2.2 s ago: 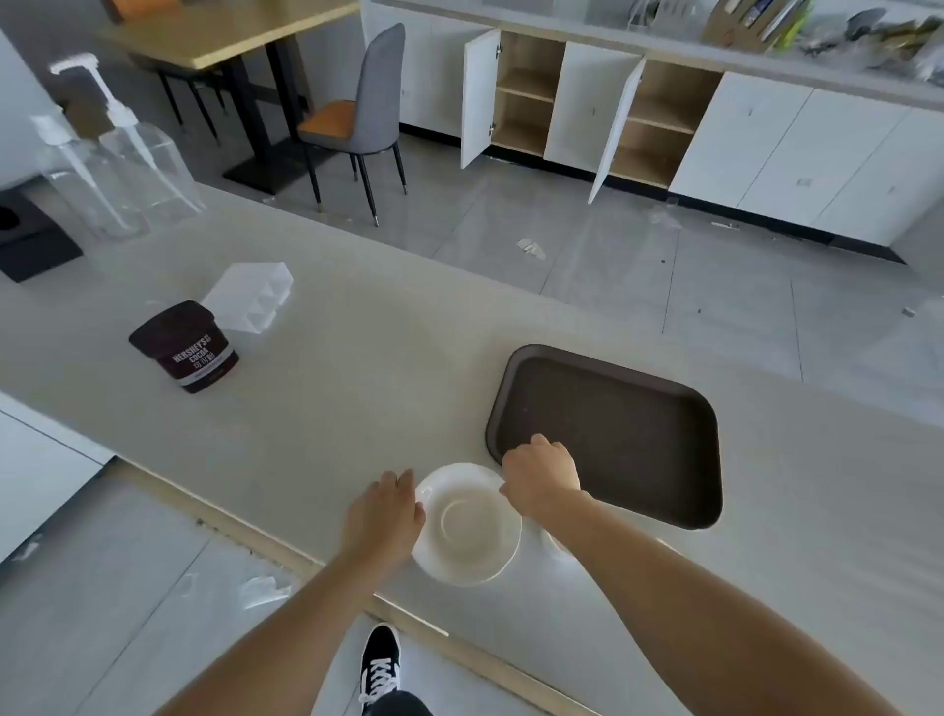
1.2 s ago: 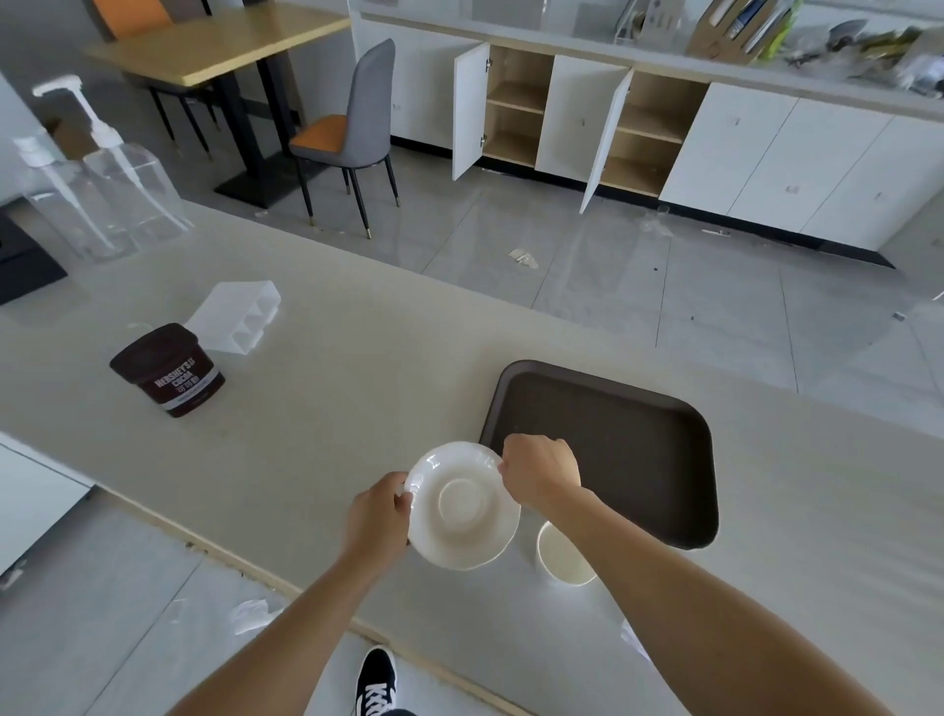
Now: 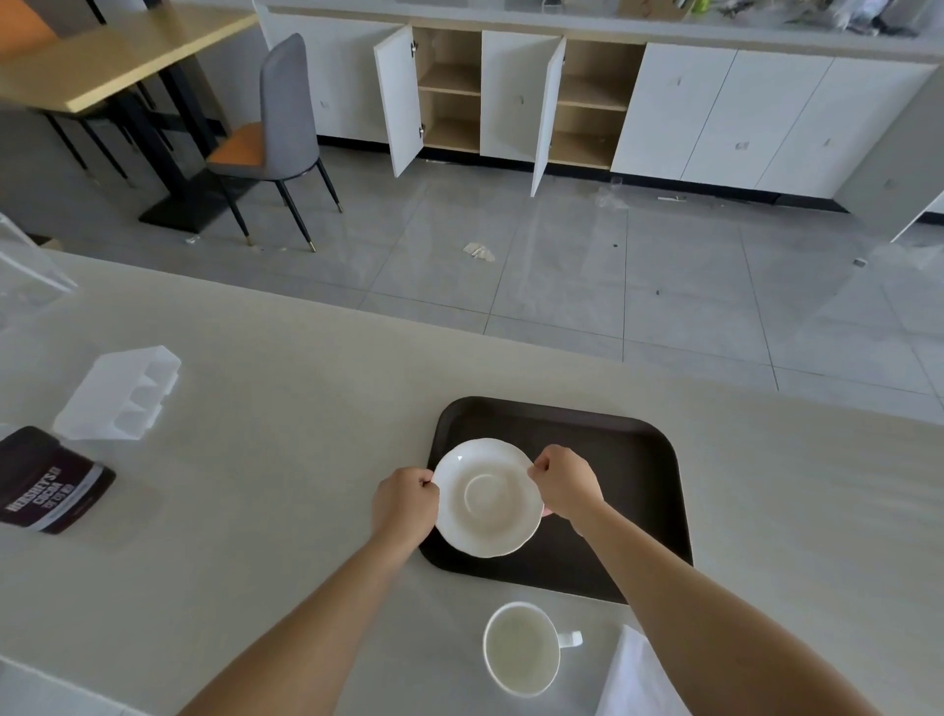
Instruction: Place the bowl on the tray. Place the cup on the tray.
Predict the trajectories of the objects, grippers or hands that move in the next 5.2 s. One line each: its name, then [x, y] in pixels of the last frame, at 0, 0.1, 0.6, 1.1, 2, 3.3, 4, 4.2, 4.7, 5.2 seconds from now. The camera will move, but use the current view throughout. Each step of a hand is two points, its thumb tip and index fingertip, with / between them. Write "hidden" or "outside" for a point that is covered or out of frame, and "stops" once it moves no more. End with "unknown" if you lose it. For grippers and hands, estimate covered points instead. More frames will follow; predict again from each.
white cup with handle: [522, 648] [522, 648] [522, 648] [522, 648] [517, 642] [580, 521] stops
folded white napkin: [637, 682] [637, 682] [637, 682] [637, 682] [637, 682] [637, 682] [637, 682] [637, 682] [637, 682] [655, 706]
left hand: [419, 499]/[427, 501] [420, 500]/[424, 500] [416, 507]/[421, 496] [406, 533]/[416, 511] [403, 562]/[398, 528] stops
right hand: [541, 467]/[537, 477] [540, 466]/[536, 478] [537, 472]/[535, 475] [580, 517]/[566, 517] [566, 644]/[563, 626] [616, 545]/[603, 538] [621, 564]/[629, 530] [637, 573]/[641, 540] [652, 663]/[669, 618] [652, 707]/[685, 639]

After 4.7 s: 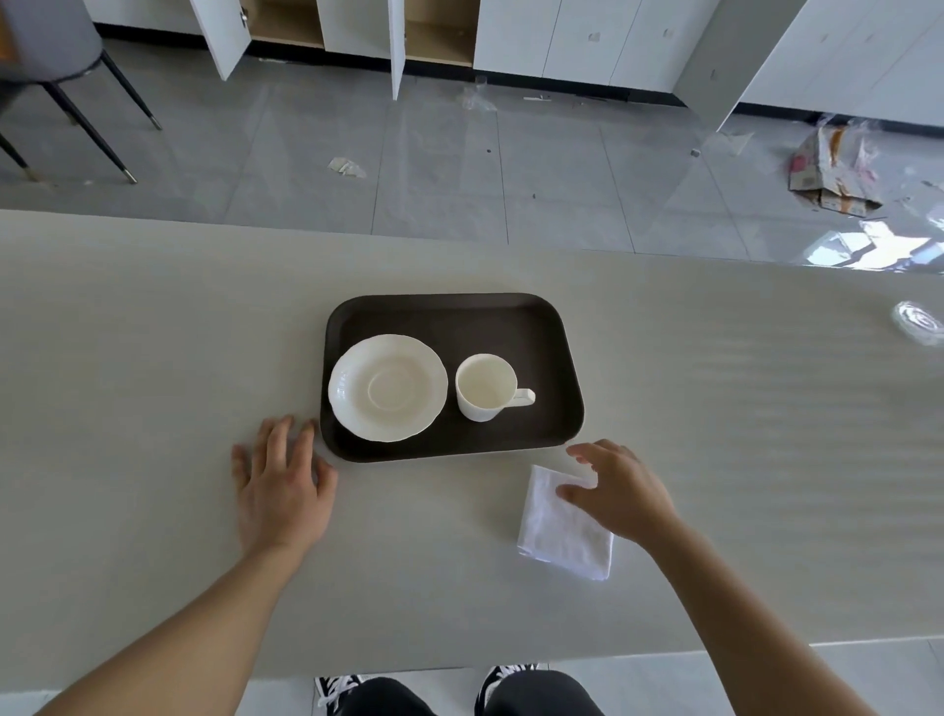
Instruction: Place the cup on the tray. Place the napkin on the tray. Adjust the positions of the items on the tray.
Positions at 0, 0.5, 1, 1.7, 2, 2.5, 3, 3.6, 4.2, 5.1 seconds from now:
shallow white bowl: [388, 387] [388, 387] [388, 387] [388, 387] [388, 387] [388, 387] [388, 387] [388, 387] [388, 387] [387, 361]
folded white napkin: [566, 523] [565, 524] [560, 525] [588, 452] [590, 396] [568, 345] [562, 359] [556, 362] [549, 355] [549, 355]
right hand: [557, 486]/[567, 450] [561, 519]/[581, 463] [560, 519]/[574, 490] [608, 430]/[613, 429] [617, 380]/[620, 380] [589, 354]/[597, 351] [575, 370]/[590, 383] [568, 357]/[579, 348] [428, 339]/[437, 341] [426, 321]/[418, 323]

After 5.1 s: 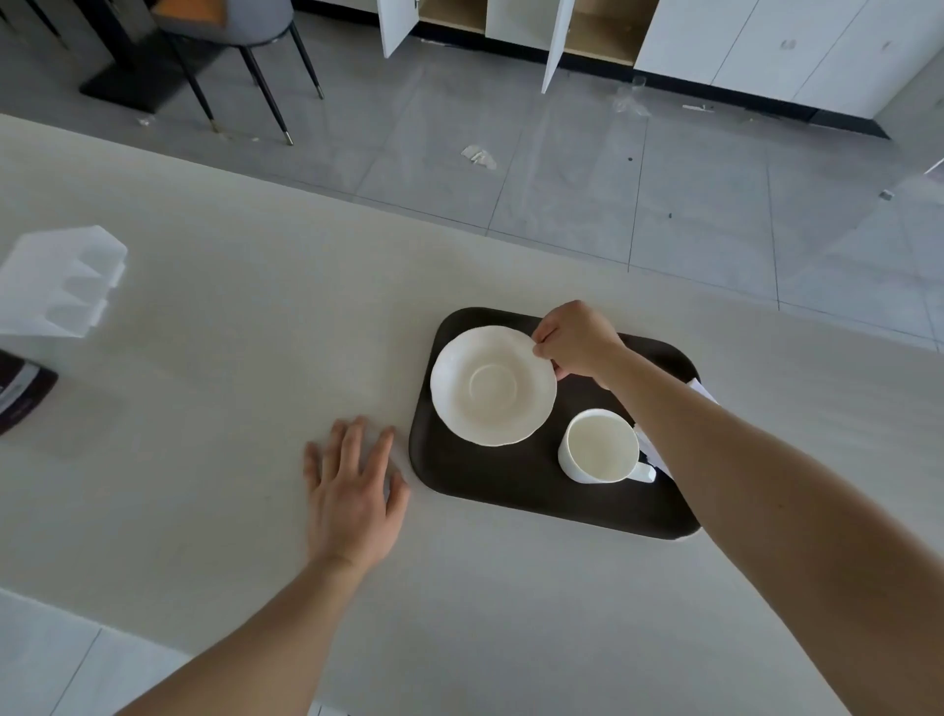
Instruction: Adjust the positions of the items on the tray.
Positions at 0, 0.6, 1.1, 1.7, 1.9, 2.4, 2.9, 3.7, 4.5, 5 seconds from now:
shallow white bowl: [493, 385] [497, 363] [493, 356] stops
white cup with handle: [599, 446] [599, 446] [599, 446] [599, 446] [599, 446] [599, 446] [597, 443] [596, 371] [589, 363] [587, 363]
right hand: [543, 350]/[534, 350] [554, 344]/[546, 339] [555, 345]/[547, 338] [549, 352]/[544, 344] [545, 351]/[543, 345] [682, 444]/[664, 444] [636, 460]/[632, 464] [617, 393]/[614, 419] [578, 391]/[583, 413] [578, 389]/[586, 406]

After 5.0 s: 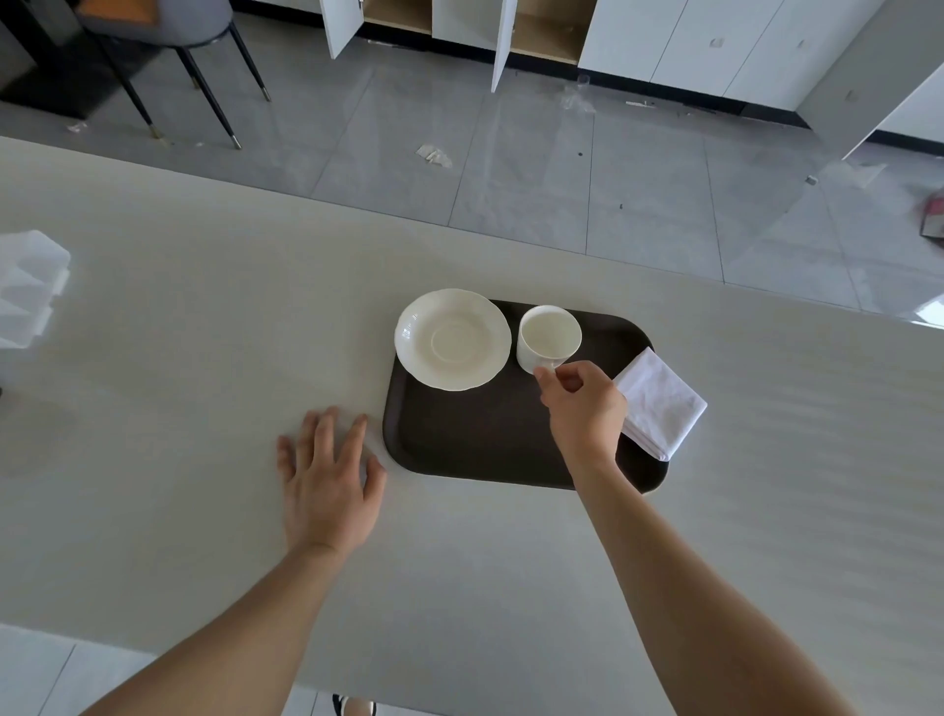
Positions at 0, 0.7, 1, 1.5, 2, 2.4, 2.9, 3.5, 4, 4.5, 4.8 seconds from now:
folded white napkin: [656, 404] [656, 404] [656, 404] [656, 404] [656, 404] [643, 404] [641, 403] [611, 389] [622, 387] [617, 381] [616, 375]
left hand: [363, 462]/[354, 427] [363, 464]/[354, 428] [363, 462]/[353, 428] [363, 463]/[353, 428] [363, 462]/[353, 428] [363, 461]/[354, 428] [365, 463]/[355, 429] [519, 484]/[532, 466] [614, 433]/[599, 403] [614, 429]/[595, 393] [613, 428]/[601, 404]
right hand: [541, 363]/[550, 379] [557, 373]/[560, 384] [626, 400]/[618, 399] [547, 382]/[545, 393] [547, 381]/[541, 388] [674, 389]/[669, 383] [689, 393]/[676, 385] [643, 361]/[633, 344] [643, 448]/[652, 410] [644, 431]/[644, 408] [648, 422]/[643, 403]

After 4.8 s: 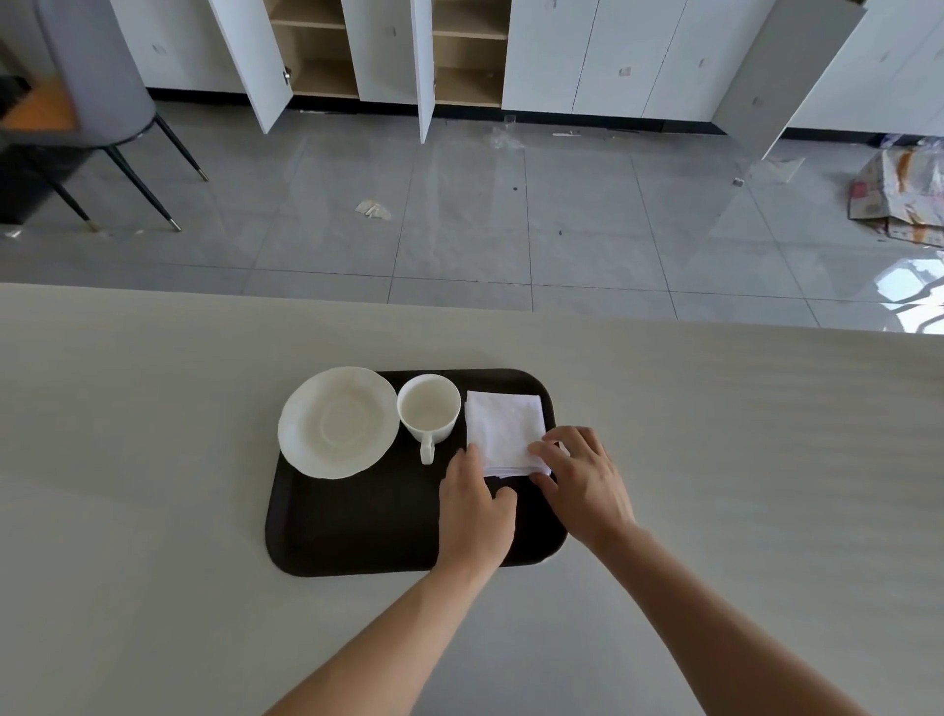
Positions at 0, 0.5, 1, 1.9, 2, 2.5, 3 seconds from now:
folded white napkin: [506, 434] [505, 427] [501, 422] [492, 421] [491, 421] [496, 422] [499, 424]
left hand: [499, 495]/[490, 469] [498, 495]/[486, 444] [496, 510]/[483, 451] [505, 518]/[488, 460] [504, 519]/[487, 460] [505, 516]/[488, 455] [490, 523]/[480, 463]
right hand: [546, 477]/[538, 459] [548, 468]/[540, 456] [545, 460]/[535, 449] [476, 433]/[464, 388] [476, 437]/[464, 388] [523, 430]/[519, 388] [533, 431]/[539, 395]

